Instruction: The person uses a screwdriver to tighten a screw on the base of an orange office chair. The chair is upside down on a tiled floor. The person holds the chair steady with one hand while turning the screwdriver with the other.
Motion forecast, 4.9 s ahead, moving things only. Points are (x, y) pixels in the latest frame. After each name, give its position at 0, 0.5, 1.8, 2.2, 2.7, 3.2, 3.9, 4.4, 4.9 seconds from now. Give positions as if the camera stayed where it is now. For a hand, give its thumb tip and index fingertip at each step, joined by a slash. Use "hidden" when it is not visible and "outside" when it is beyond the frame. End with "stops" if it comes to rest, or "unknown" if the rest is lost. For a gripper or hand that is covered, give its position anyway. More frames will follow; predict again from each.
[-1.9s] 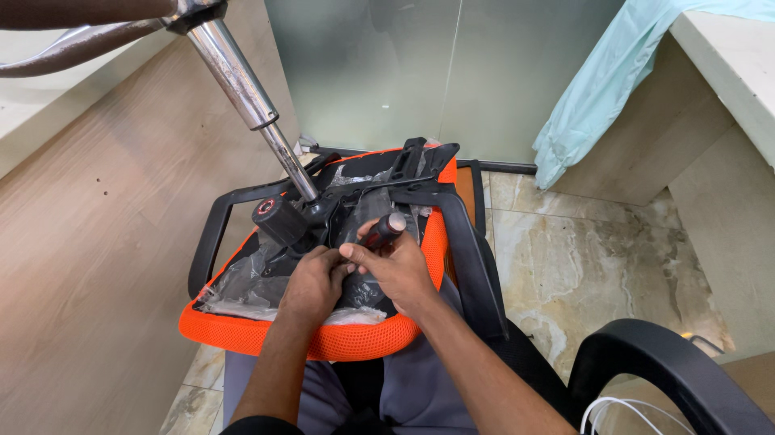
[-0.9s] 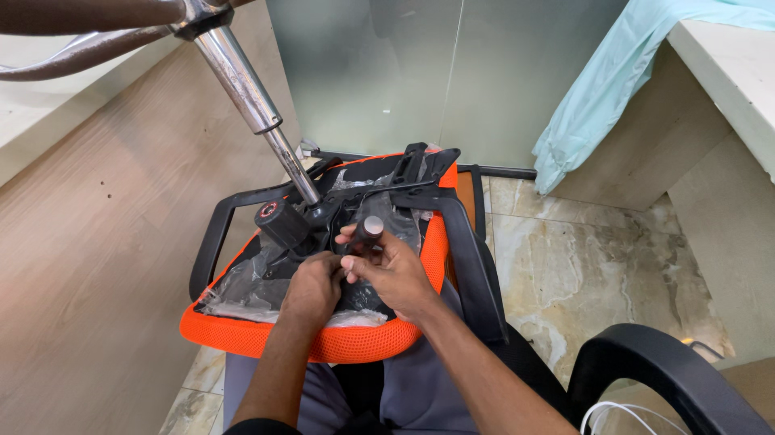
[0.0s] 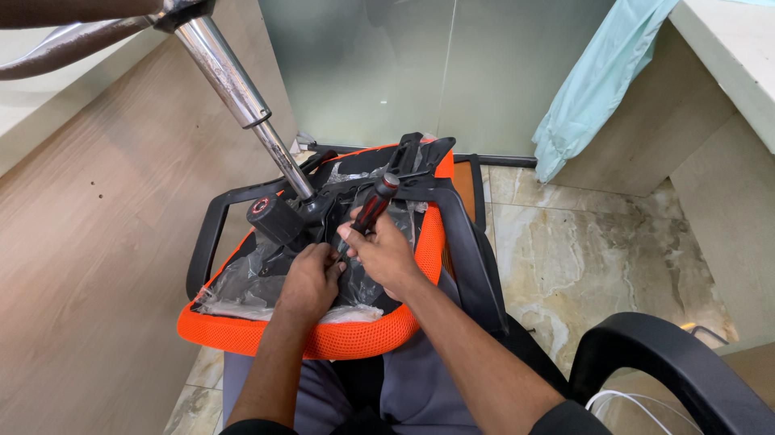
red and black screwdriver: (373, 207) (366, 216) (280, 294) (285, 309) (291, 297) (324, 283) (284, 316) (342, 227) (298, 288)
orange office chair with chrome base: (320, 233) (320, 229) (324, 238) (332, 235) (337, 234) (330, 240) stops
left hand: (344, 263)/(337, 255) (251, 299)/(211, 295) (270, 315)/(239, 311) (242, 324)/(240, 332) (233, 289)/(212, 303) (254, 341)/(204, 363) (243, 297)/(245, 276) (291, 313)/(314, 281) (286, 324)/(310, 292)
right hand: (339, 227)/(348, 215) (338, 241)/(341, 227) (302, 299)/(301, 276) (309, 310)/(306, 289) (313, 301)/(311, 279) (346, 290)/(349, 269) (310, 309)/(297, 292) (348, 253)/(349, 240) (303, 307)/(317, 301)

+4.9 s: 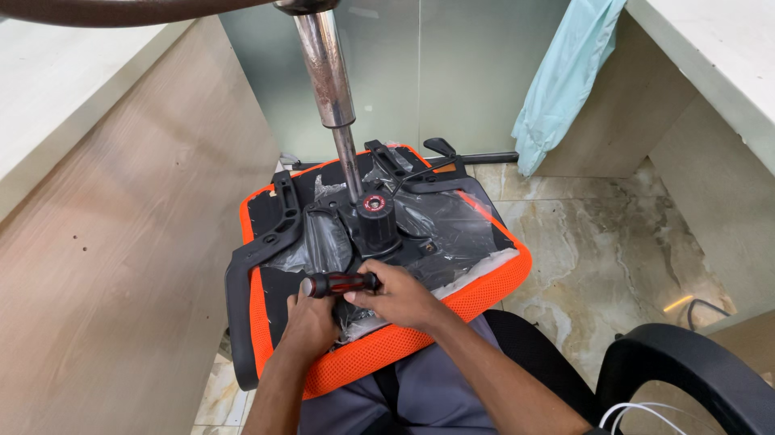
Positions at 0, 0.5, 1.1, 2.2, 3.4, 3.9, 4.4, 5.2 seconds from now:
red and black screwdriver: (344, 283) (353, 291) (386, 265) (423, 246) (398, 210) (377, 230) stops
orange office chair with chrome base: (366, 237) (360, 244) (341, 244) (352, 253) (340, 244) stops
left hand: (328, 322)/(345, 290) (325, 329)/(340, 293) (343, 351)/(359, 295) (344, 291)/(331, 288) (348, 287)/(343, 264) (361, 287)/(355, 280) stops
right hand: (352, 300)/(362, 293) (374, 289)/(378, 268) (362, 267)/(361, 253) (397, 252)/(391, 269) (375, 218)/(370, 238) (354, 249)/(353, 257) (364, 262)/(365, 240) (365, 262)/(361, 250)

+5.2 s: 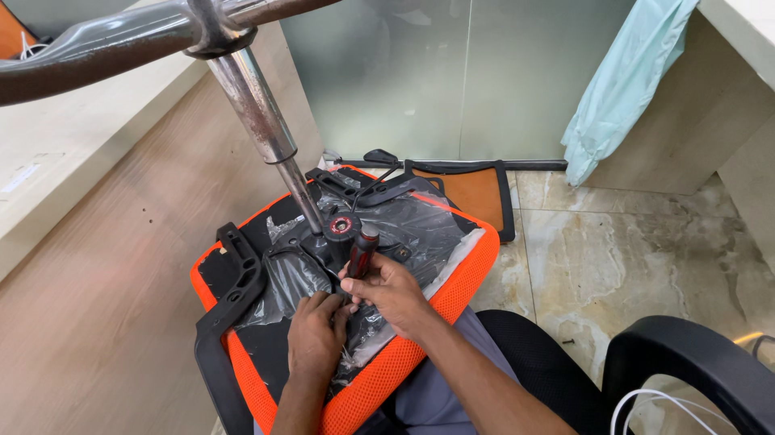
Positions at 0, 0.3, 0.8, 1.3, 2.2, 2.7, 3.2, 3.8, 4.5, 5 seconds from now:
red and black screwdriver: (360, 259) (362, 256) (377, 254) (374, 248) (363, 253) (355, 258) (367, 251) (354, 257) stops
left hand: (351, 307)/(344, 304) (351, 307)/(343, 302) (347, 307)/(342, 300) (347, 309)/(344, 298) (339, 310)/(338, 296) (343, 311)/(333, 309) (344, 309)/(331, 306) (337, 306)/(333, 303) (338, 301)/(332, 290) (343, 302)/(337, 294)
right hand: (346, 286)/(345, 272) (354, 281)/(351, 257) (360, 269)/(359, 255) (354, 270)/(361, 252) (337, 279)/(347, 272) (336, 287)/(332, 265) (352, 277)/(353, 261) (342, 293)/(338, 270) (333, 297)/(339, 276) (335, 287)/(339, 273)

